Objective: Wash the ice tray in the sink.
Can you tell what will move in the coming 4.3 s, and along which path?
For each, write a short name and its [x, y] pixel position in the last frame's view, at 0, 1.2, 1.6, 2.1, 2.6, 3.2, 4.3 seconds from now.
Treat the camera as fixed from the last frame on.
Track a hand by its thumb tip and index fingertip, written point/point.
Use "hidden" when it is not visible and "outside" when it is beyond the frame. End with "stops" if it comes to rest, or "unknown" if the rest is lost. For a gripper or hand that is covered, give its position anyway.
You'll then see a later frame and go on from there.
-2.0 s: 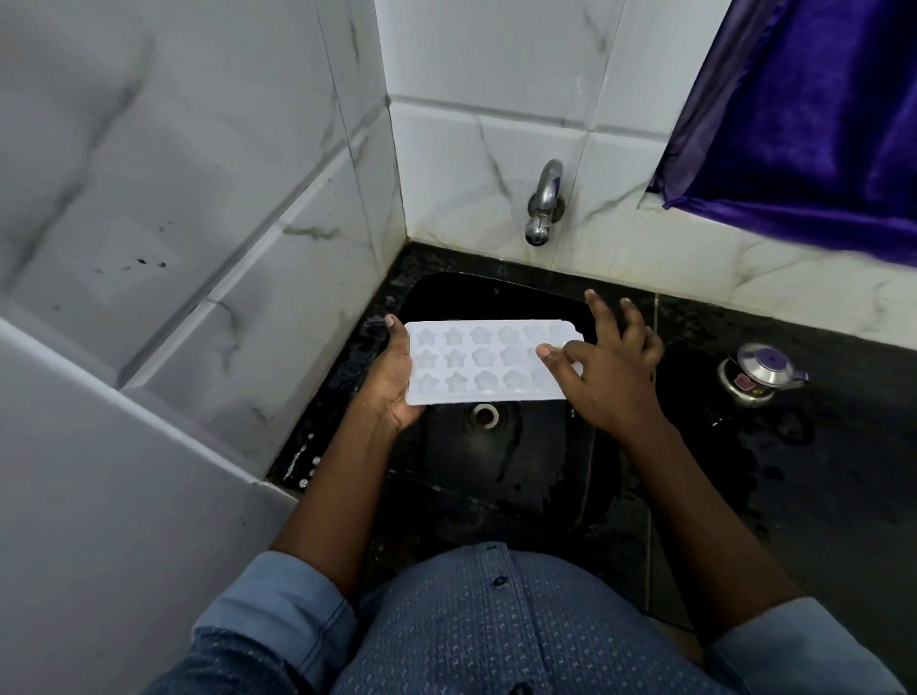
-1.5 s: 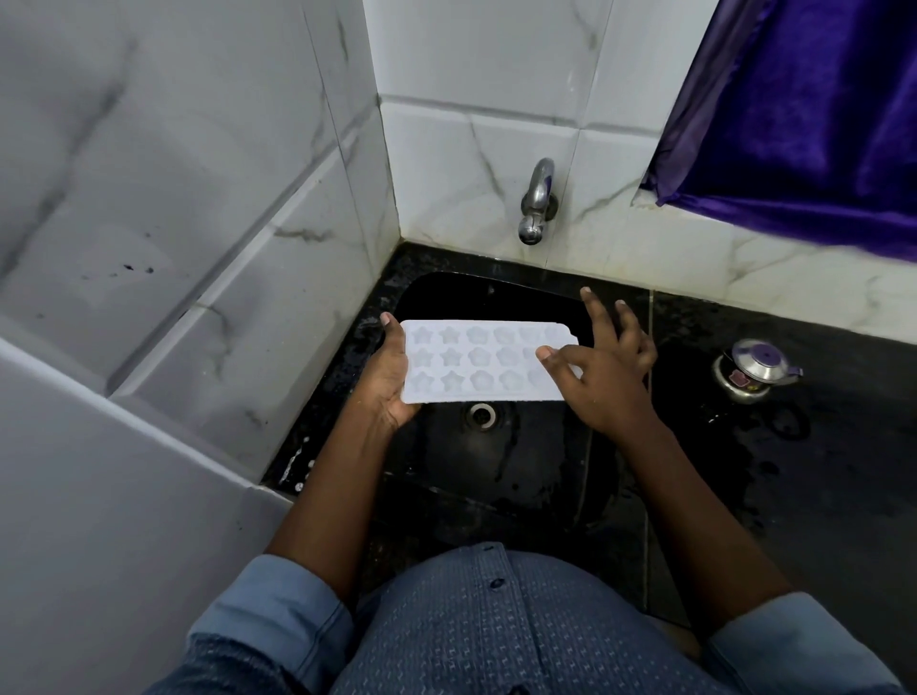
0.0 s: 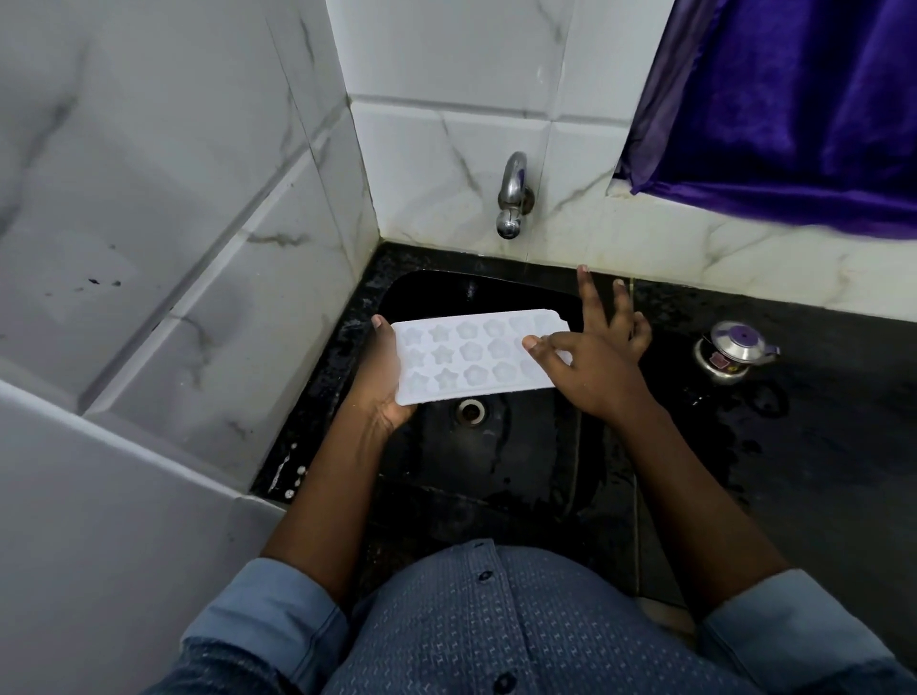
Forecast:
right hand: [527, 339]/[535, 362] [541, 339]/[547, 359] [546, 353]/[547, 343] [542, 401]/[555, 369] [534, 358]/[544, 367] [534, 360]/[548, 371] [530, 367]/[556, 370]

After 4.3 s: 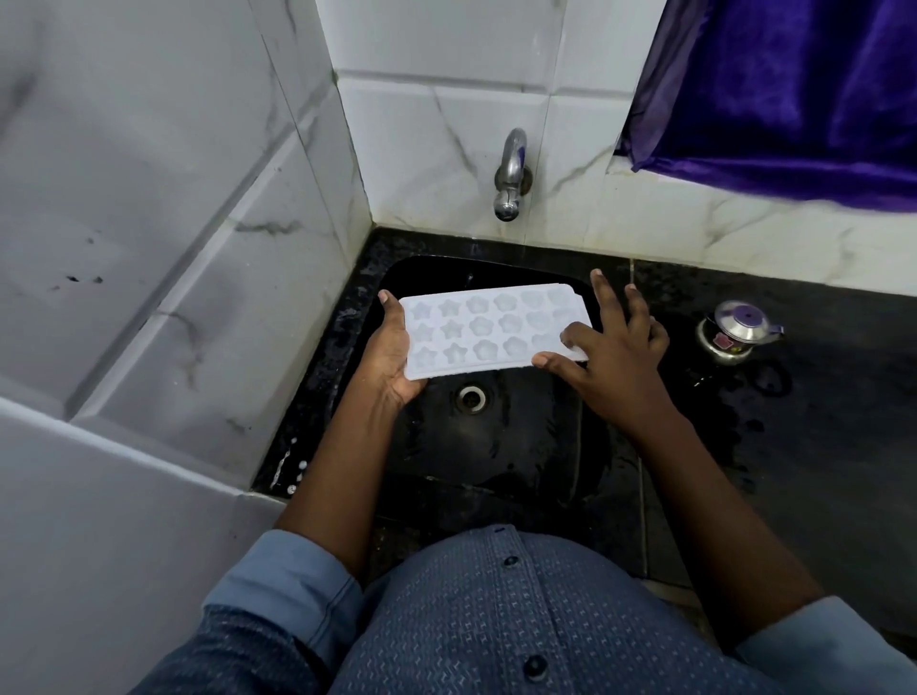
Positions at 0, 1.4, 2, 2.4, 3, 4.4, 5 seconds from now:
left hand: [382, 290]/[442, 306] [386, 296]/[448, 314] [380, 303]/[444, 318] [384, 302]/[448, 317] [385, 297]/[448, 313] [380, 305]/[444, 320] [384, 311]/[448, 326]
right hand: [537, 355]/[562, 357] [509, 378]/[548, 373] [508, 381]/[540, 375] [511, 377]/[539, 374] [514, 371]/[541, 364] [505, 375]/[505, 364] [508, 382]/[509, 373]

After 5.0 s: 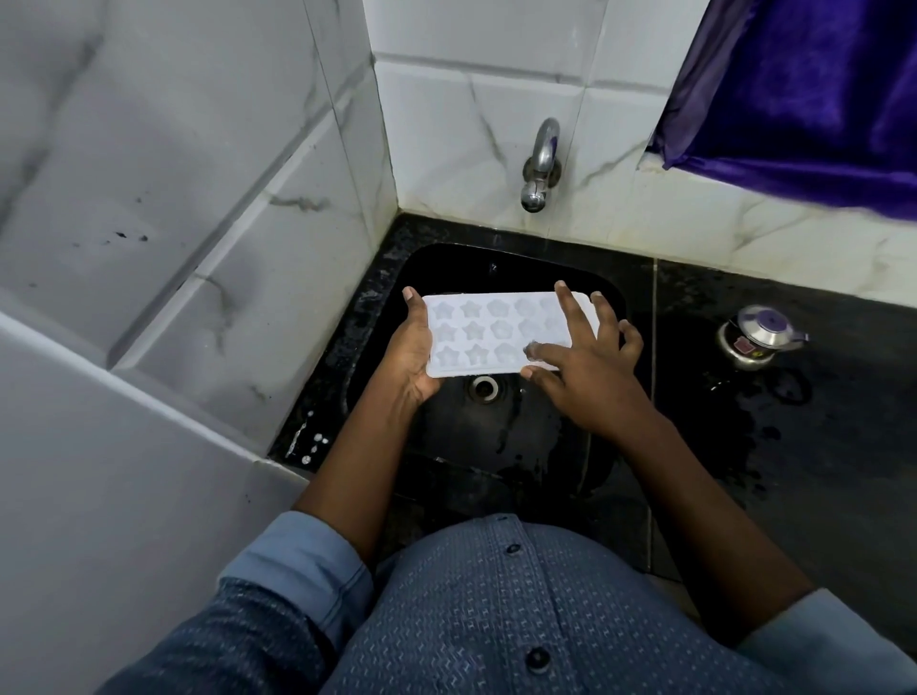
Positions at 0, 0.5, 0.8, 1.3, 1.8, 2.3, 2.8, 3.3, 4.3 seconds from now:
right hand: [526, 367]/[526, 359] [500, 386]/[502, 369] [496, 383]/[501, 372] [498, 383]/[503, 370] [496, 381]/[502, 373] [500, 379]/[505, 371] [491, 375]/[486, 362] [480, 381]/[476, 365] [482, 377]/[481, 367]

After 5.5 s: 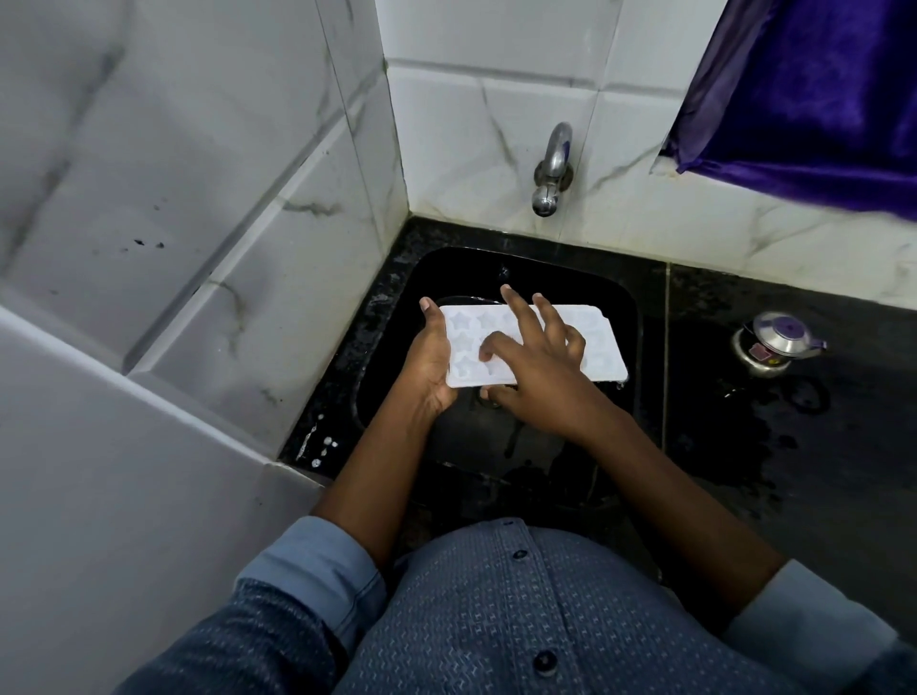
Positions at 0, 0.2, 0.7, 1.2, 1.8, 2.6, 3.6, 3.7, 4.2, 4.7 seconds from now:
white ice tray: [533, 344] [536, 342] [538, 333] [538, 341] [538, 332] [539, 334] [504, 327] [506, 328] [506, 321] [506, 317]
left hand: [423, 297]/[480, 325] [429, 297]/[486, 320] [432, 289]/[479, 314] [431, 301]/[477, 326] [431, 286]/[469, 311] [429, 292]/[478, 313] [408, 298]/[459, 308] [410, 298]/[461, 308] [408, 291]/[456, 303] [409, 286]/[449, 305]
right hand: [486, 393]/[485, 363] [468, 392]/[457, 368] [468, 381]/[460, 367] [464, 381]/[460, 372] [466, 373]/[459, 362] [431, 370]/[459, 307] [496, 326]/[526, 277] [506, 323]/[543, 279] [466, 335]/[488, 277] [421, 369]/[436, 300]

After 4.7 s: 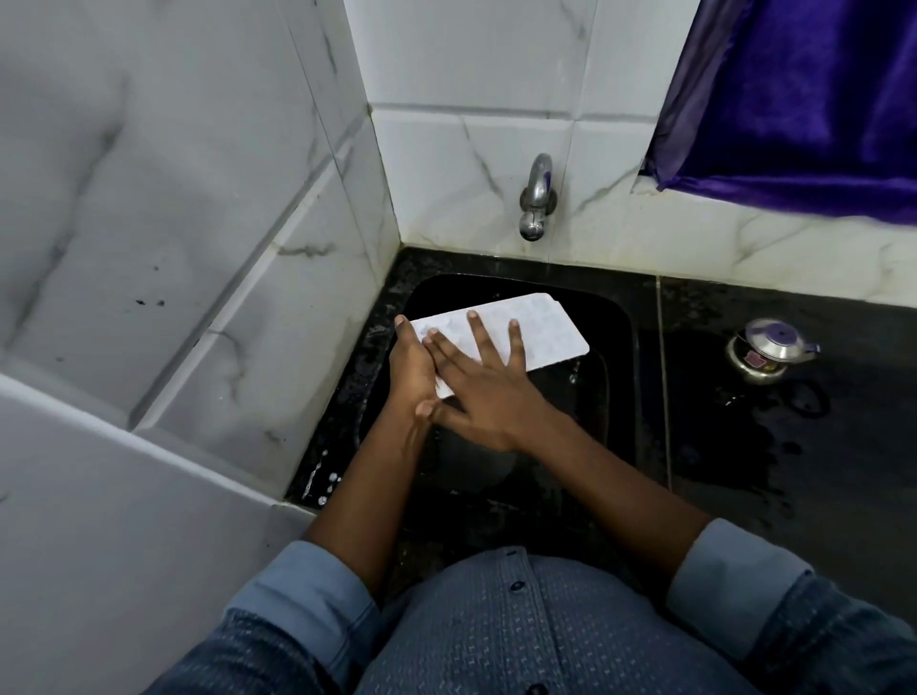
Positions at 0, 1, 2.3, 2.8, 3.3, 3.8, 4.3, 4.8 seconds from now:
white ice tray: [502, 342] [490, 312] [502, 311] [487, 316] [476, 324] [498, 319] [509, 331] [524, 349]
left hand: [404, 320]/[445, 335] [423, 291]/[434, 280] [432, 304]/[438, 305] [425, 280]/[438, 308] [408, 291]/[436, 308] [427, 291]/[461, 306] [436, 302]/[471, 321] [460, 320]/[482, 341]
right hand: [421, 403]/[432, 333] [558, 265]/[539, 277] [574, 294]/[566, 295] [547, 269]/[540, 297] [528, 231]/[534, 236] [534, 223]/[547, 244] [554, 237]/[552, 263] [576, 326]/[570, 340]

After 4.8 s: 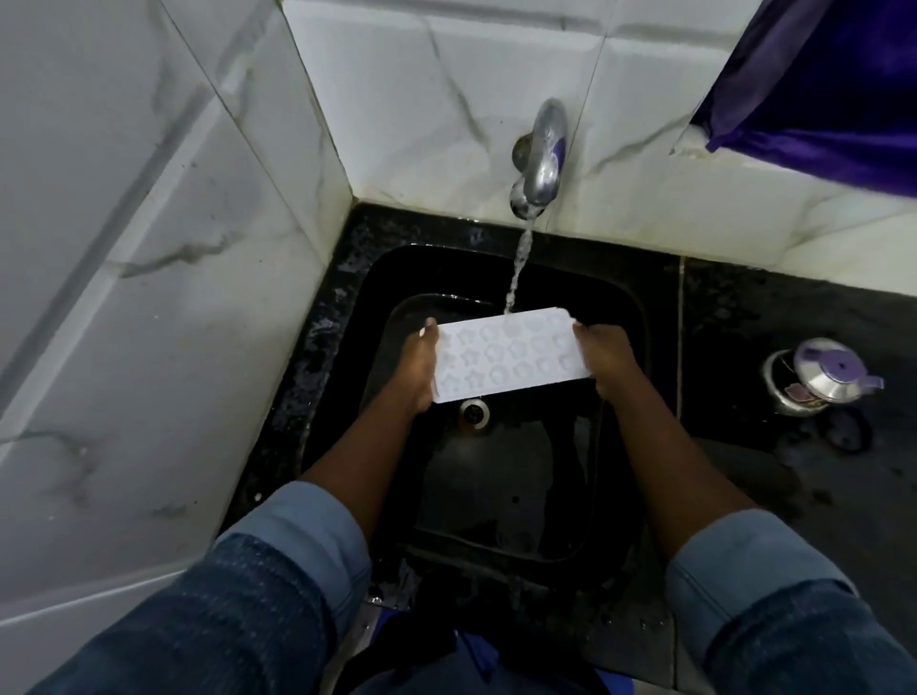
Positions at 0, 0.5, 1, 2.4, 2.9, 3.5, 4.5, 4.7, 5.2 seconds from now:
white ice tray: [509, 354] [573, 336] [470, 347] [502, 343] [529, 343] [529, 338] [480, 333] stops
left hand: [428, 318]/[457, 341] [494, 340]/[497, 331] [407, 335]/[405, 327] [442, 375]/[445, 353] [467, 350]/[474, 345] [452, 325]/[465, 328] [415, 325]/[456, 337] stops
right hand: [575, 327]/[566, 343] [657, 316]/[657, 322] [537, 341]/[540, 349] [555, 343]/[567, 332] [588, 330]/[601, 324] [592, 331]/[606, 328] [484, 316]/[522, 292] [426, 366]/[432, 325] [434, 373]/[443, 328]

